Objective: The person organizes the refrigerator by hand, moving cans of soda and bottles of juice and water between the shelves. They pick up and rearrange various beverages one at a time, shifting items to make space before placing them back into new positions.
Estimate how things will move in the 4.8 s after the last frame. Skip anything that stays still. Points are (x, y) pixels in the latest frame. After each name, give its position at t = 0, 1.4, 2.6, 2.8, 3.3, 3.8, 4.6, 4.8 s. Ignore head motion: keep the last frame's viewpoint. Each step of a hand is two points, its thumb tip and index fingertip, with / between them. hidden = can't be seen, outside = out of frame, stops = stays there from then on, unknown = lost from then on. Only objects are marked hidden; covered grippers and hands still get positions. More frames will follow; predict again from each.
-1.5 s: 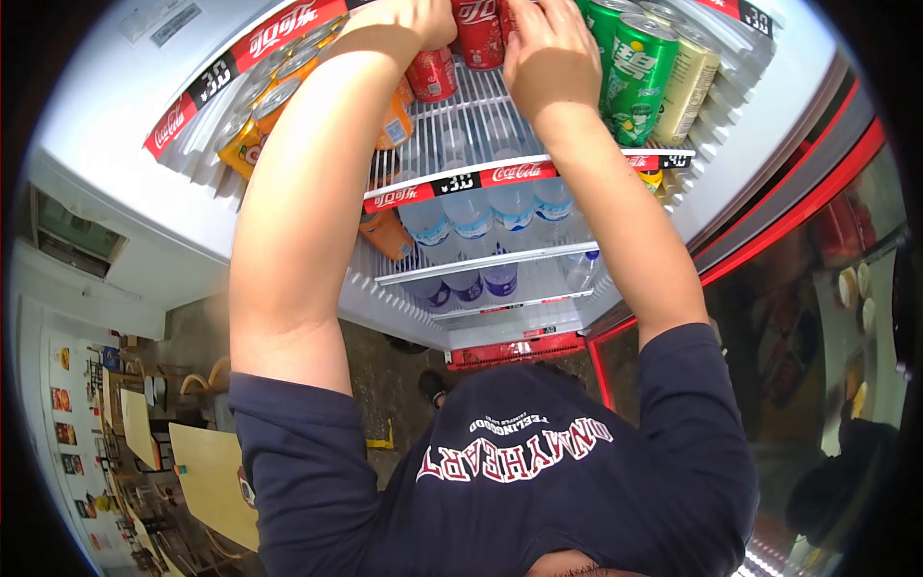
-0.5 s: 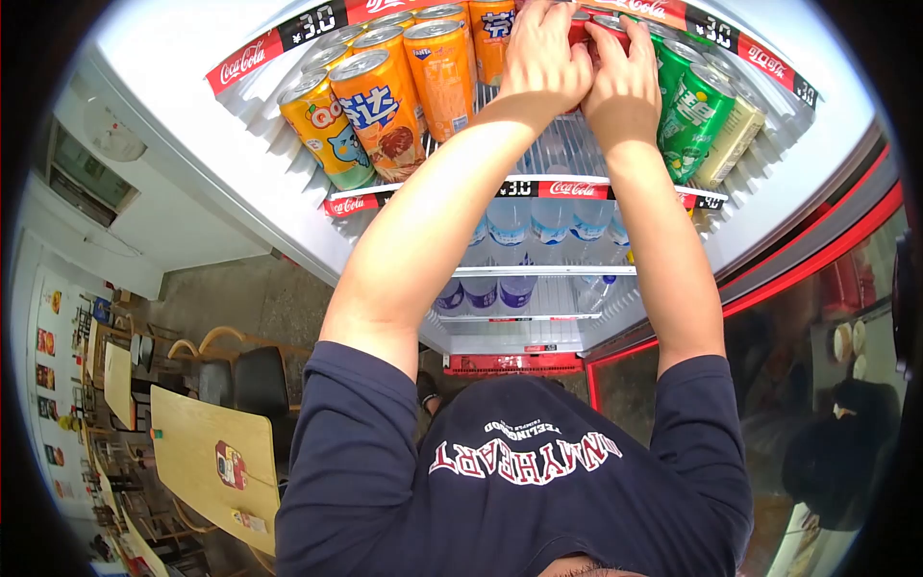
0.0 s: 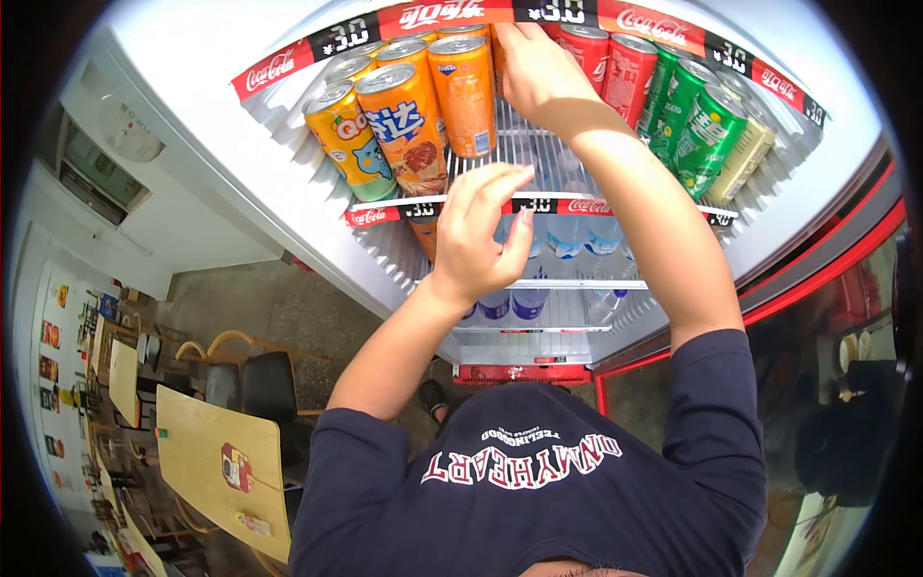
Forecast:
red Coca-Cola can: hidden hidden hidden (512, 41) (565, 103) (649, 110) (654, 98) (654, 98)
orange Fanta can: (499, 55) (496, 138) (468, 113) (469, 107) (477, 93) (497, 92) stops
left hand: (521, 211)/(524, 173) (524, 174)/(454, 119) (496, 143)/(446, 77) (494, 134)/(450, 71) (500, 131)/(464, 61) (627, 181)/(594, 93) (517, 21)/(535, 23) (508, 16)/(524, 20)
right hand: (508, 58)/(498, 32) (533, 135)/(523, 80) (505, 50)/(510, 42) (514, 71)/(516, 52) (583, 119)/(598, 64) (645, 101)/(663, 71) (615, 137)/(617, 128) (616, 139)/(617, 131)

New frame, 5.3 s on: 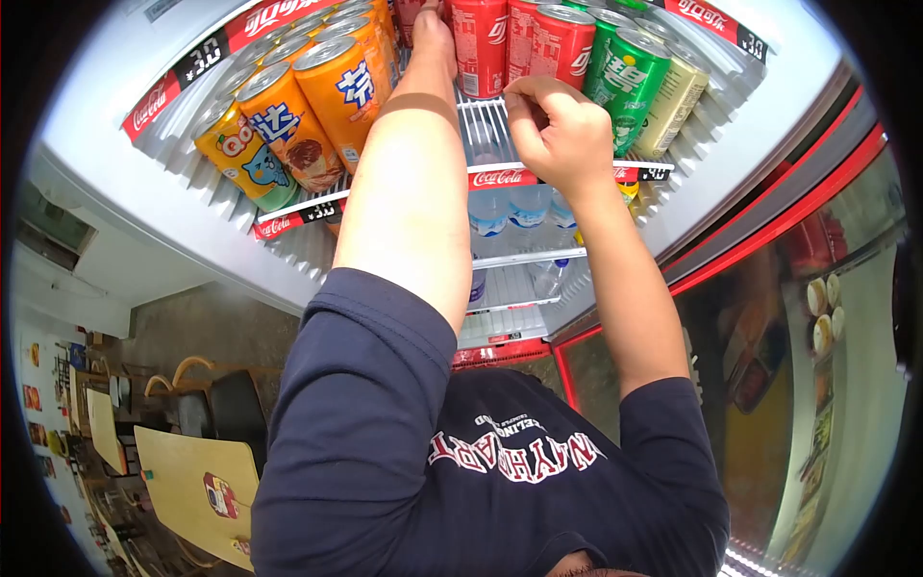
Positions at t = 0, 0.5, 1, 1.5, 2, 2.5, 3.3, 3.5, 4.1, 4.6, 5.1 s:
red Coca-Cola can: hidden hidden hidden hidden (433, 23) (435, 25) (448, 72) (488, 89) (500, 59) stops
left hand: outside outside outside outside outside outside/(440, 2) (481, 61)/(453, 54) (523, 44)/(491, 40) outside outside (408, 3)/(423, 6)

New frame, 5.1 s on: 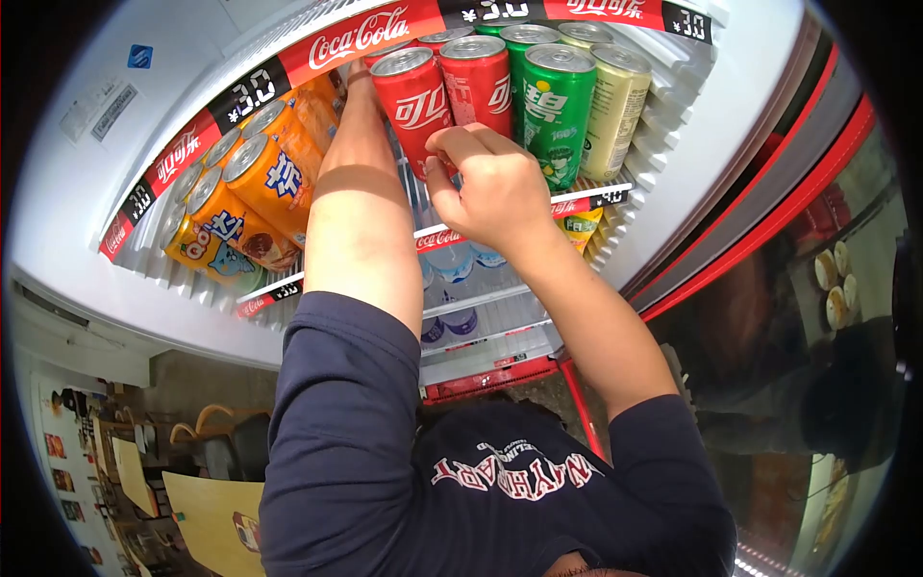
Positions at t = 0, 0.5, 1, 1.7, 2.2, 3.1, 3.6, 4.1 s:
orange Fanta can: (273, 186) (273, 186) (273, 186) (273, 186) (273, 186) (331, 182) (357, 116) hidden
left hand: (342, 56)/(362, 53) (346, 56)/(369, 55) (346, 52)/(373, 53) (308, 91)/(332, 73) (228, 253)/(192, 215) (238, 203)/(209, 166) (231, 223)/(215, 203) (233, 224)/(216, 203)
right hand: (438, 160)/(442, 150) (432, 166)/(428, 146) (429, 165)/(429, 149) (421, 175)/(428, 168) (403, 190)/(405, 170) (308, 170)/(299, 111) (338, 87)/(334, 60) (320, 71)/(309, 46)

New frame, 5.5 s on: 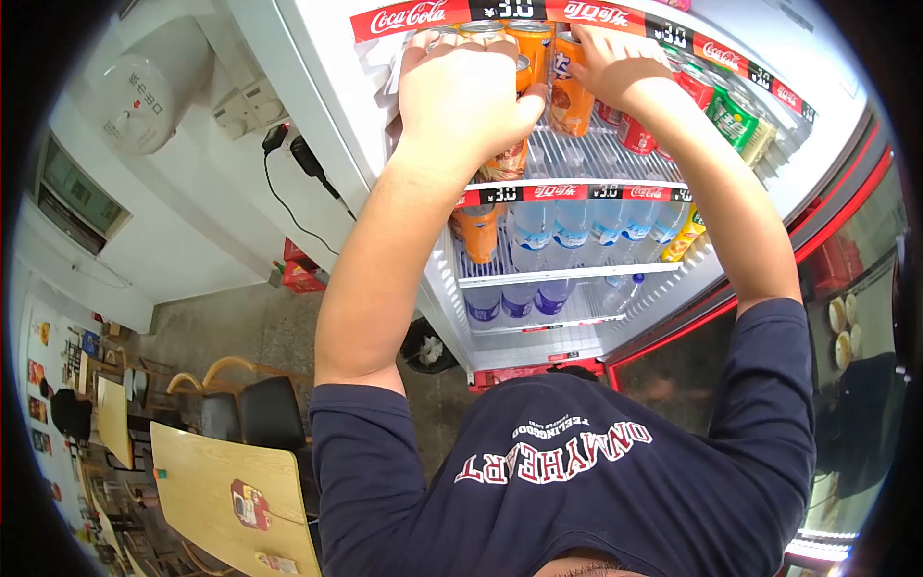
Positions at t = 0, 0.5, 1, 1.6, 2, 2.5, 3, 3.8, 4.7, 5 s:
orange Fanta can: (571, 82) (567, 66) (556, 57) (557, 58) hidden hidden hidden hidden hidden hidden
orange Fanta can: (529, 52) (529, 52) (529, 52) (529, 52) (542, 69) (566, 90) (578, 77) (567, 37) hidden hidden
orange Fanta can: (505, 127) (505, 127) (505, 127) (505, 127) (505, 127) (505, 127) (526, 131) (564, 115) (576, 74) (572, 79)
left hand: (532, 91)/(501, 43) (530, 92)/(501, 47) (532, 92)/(501, 47) (532, 85)/(500, 59) (537, 89)/(508, 43) (536, 101)/(521, 52) (527, 108)/(535, 53) (542, 102)/(574, 63) (566, 187)/(569, 189) (571, 151)/(572, 161)
right hand: (575, 59)/(576, 29) (559, 30)/(554, 7) (534, 16)/outside (552, 28)/(547, 3) (526, 82)/(501, 38) (565, 81)/(567, 34) (578, 53)/(572, 23) (581, 100)/(572, 45) (586, 48)/(586, 45) (574, 59)/(567, 33)

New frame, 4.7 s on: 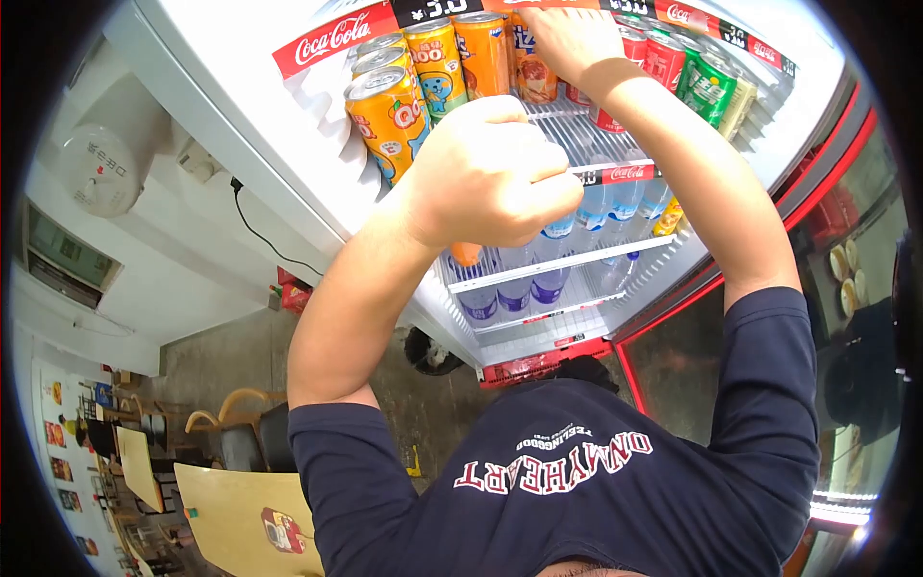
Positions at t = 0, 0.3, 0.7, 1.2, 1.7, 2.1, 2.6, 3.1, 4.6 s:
orange Fanta can: (466, 248) (466, 248) (466, 233) (465, 220) (465, 222) (497, 273) (570, 97) (570, 77) (561, 64)
left hand: (534, 189)/(537, 193) (532, 152)/(534, 165) (517, 243)/(529, 256) (480, 232)/(456, 191) (477, 242)/(462, 207) (507, 294)/(488, 252) (580, 123)/(581, 62) (583, 59)/(544, 13) (318, 69)/(336, 57)
right hand: (541, 29)/(541, 26) (530, 43)/(518, 16) (539, 55)/(537, 12) (555, 131)/(550, 112) (550, 141)/(545, 121) (550, 172)/(539, 129) (592, 137)/(588, 63) (581, 107)/(596, 57) (433, 63)/(421, 35)

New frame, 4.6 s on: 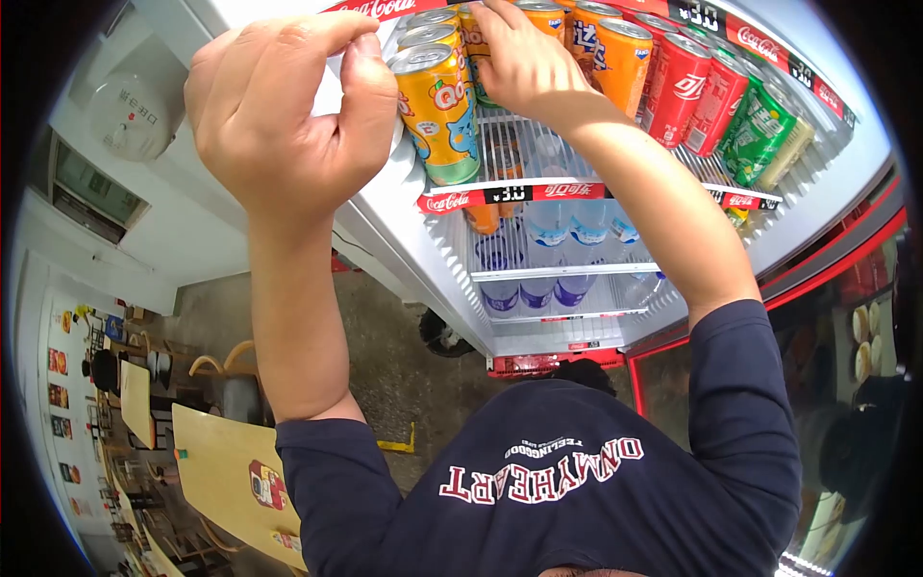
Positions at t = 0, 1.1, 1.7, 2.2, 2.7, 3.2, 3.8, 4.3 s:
yellow Qoo can: (483, 55) (523, 92) (502, 98) (490, 57) stops
orange Fanta can: (482, 216) (482, 216) (482, 216) (482, 216) (482, 216) (470, 217) (499, 228) (566, 256)
left hand: (352, 39)/(371, 27) (357, 43)/(371, 33) (351, 48)/(368, 33) (350, 52)/(366, 40) (368, 49)/(370, 36) (350, 46)/(373, 33) (352, 53)/(370, 44) (347, 56)/(359, 45)
right hand: (485, 46)/(476, 15) (510, 70)/(522, 21) (503, 79)/(496, 29) (500, 38)/(490, 18) (499, 260)/(487, 233) (476, 218)/(470, 199) (465, 200)/(468, 178) (586, 287)/(589, 205)

